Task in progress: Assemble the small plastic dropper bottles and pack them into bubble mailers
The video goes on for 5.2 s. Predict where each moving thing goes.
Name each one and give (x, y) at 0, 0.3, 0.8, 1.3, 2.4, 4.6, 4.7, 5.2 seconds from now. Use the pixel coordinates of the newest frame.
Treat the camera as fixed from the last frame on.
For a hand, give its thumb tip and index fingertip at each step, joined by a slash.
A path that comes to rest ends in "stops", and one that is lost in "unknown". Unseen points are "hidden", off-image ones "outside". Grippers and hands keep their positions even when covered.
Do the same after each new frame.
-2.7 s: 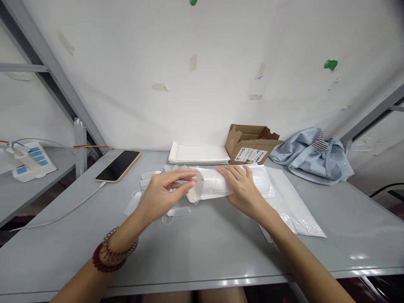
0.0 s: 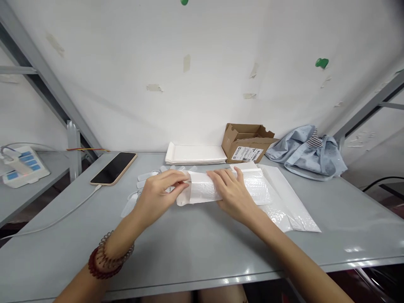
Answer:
white bubble mailer: (223, 186) (223, 188) (222, 188) (221, 191) (230, 185) hidden (285, 195) (290, 195)
left hand: (186, 184)/(192, 183) (185, 186)/(195, 189) (195, 197)/(205, 199) (189, 187)/(185, 200) (193, 196)/(201, 192) (192, 187)/(197, 184) stops
right hand: (224, 190)/(207, 175) (222, 192)/(205, 176) (220, 193)/(203, 177) (213, 195)/(198, 179) (212, 211)/(199, 203) unknown

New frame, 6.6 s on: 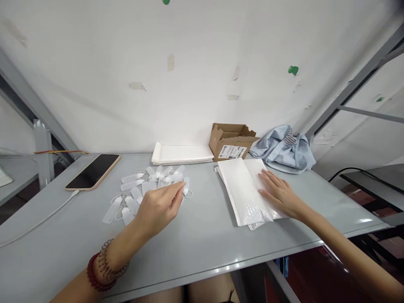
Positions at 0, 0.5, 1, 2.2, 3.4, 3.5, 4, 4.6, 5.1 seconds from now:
white bubble mailer: (182, 152) (182, 152) (182, 152) (183, 152) (204, 192) (203, 188) (215, 173) (225, 174) (213, 184)
small plastic dropper bottle: hidden hidden hidden hidden hidden hidden (129, 219) (139, 214) (169, 196)
left hand: (180, 190)/(186, 186) (182, 191)/(187, 186) (182, 193)/(187, 188) (151, 168)/(155, 164) (178, 200)/(182, 191) (176, 198)/(175, 196) (158, 187)/(157, 189) (132, 220)/(143, 215) (175, 199)/(180, 198)
right hand: (262, 190)/(258, 176) (244, 213)/(236, 193) (239, 229)/(235, 218) (181, 159)/(180, 150) (199, 202)/(184, 174) (202, 196)/(185, 174) (217, 175)/(201, 164) (228, 181)/(206, 166) (215, 191)/(191, 180)

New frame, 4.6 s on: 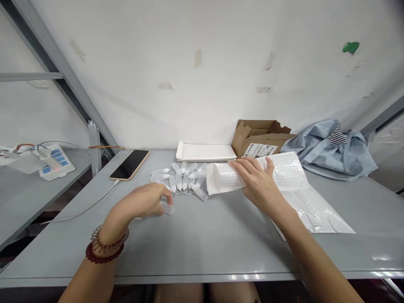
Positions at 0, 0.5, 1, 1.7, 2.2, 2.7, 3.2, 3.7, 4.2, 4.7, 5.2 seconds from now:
white bubble mailer: (254, 174) (240, 185) (233, 191) (238, 186) (235, 187) (234, 188) (237, 185) (238, 185) (233, 189) (232, 189) (227, 192)
small plastic dropper bottle: (167, 207) (196, 193) hidden hidden hidden hidden hidden hidden hidden hidden hidden
small plastic dropper bottle: (145, 202) (145, 202) (145, 202) (139, 209) (191, 174) hidden hidden hidden hidden hidden hidden
small plastic dropper bottle: hidden hidden (159, 196) (159, 196) (159, 196) (159, 196) (161, 196) (174, 205) (195, 195) (201, 197) hidden
left hand: (160, 211)/(168, 208) (200, 196)/(203, 196) (204, 198)/(208, 213) (147, 198)/(148, 193) (192, 185)/(190, 181) (208, 200)/(216, 207) (151, 196)/(154, 191) (164, 212)/(165, 213) (192, 196)/(189, 197) (195, 199)/(191, 208) (197, 201)/(196, 217)
right hand: (255, 182)/(230, 165) (240, 192)/(214, 178) (232, 196)/(210, 179) (238, 191)/(217, 172) (235, 192)/(216, 172) (228, 193)/(211, 176) (236, 192)/(218, 171) (235, 192)/(218, 172) (231, 193)/(211, 177) (230, 195)/(210, 177) (221, 198)/(205, 180)

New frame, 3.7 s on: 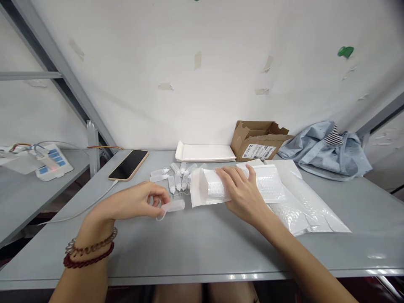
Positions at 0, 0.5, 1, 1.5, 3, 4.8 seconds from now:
white bubble mailer: (238, 185) (234, 189) (234, 189) (230, 191) (225, 185) (322, 195)
small plastic dropper bottle: (174, 205) (195, 195) (201, 197) hidden hidden hidden
left hand: (164, 212)/(165, 213) (192, 196)/(188, 197) (195, 199)/(191, 208) (197, 201)/(196, 217) (199, 196)/(212, 192) (188, 182)/(192, 176)
right hand: (235, 192)/(217, 172) (230, 193)/(211, 177) (229, 195)/(210, 177) (220, 198)/(204, 180) (214, 197)/(213, 194) (283, 144)/(288, 141)

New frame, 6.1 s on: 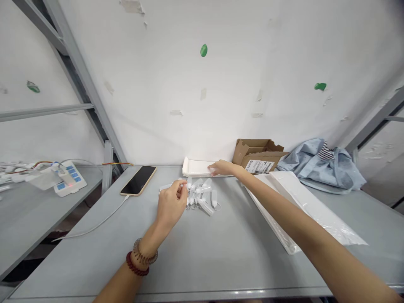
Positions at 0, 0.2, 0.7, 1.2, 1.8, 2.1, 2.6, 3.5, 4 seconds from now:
white bubble mailer: (210, 167) (209, 168) (208, 158) (242, 172) (239, 185) (261, 174) (257, 180) (241, 195) (263, 178)
small plastic dropper bottle: (205, 207) (205, 207) (205, 207) (205, 207) (206, 207) (207, 207) (210, 197) hidden hidden
left hand: (186, 186)/(189, 185) (187, 188)/(190, 186) (183, 175)/(184, 176) (209, 187)/(208, 185) (209, 194)/(207, 198) (201, 204)/(210, 199) (210, 201)/(210, 198) (210, 206)/(206, 217) (199, 188)/(200, 184)
right hand: (212, 174)/(211, 170) (213, 174)/(211, 170) (217, 166)/(209, 161) (237, 190)/(223, 169) (236, 190)/(220, 178) (260, 181)/(240, 171) (255, 188)/(233, 178) (229, 201)/(214, 191) (255, 181)/(235, 169)

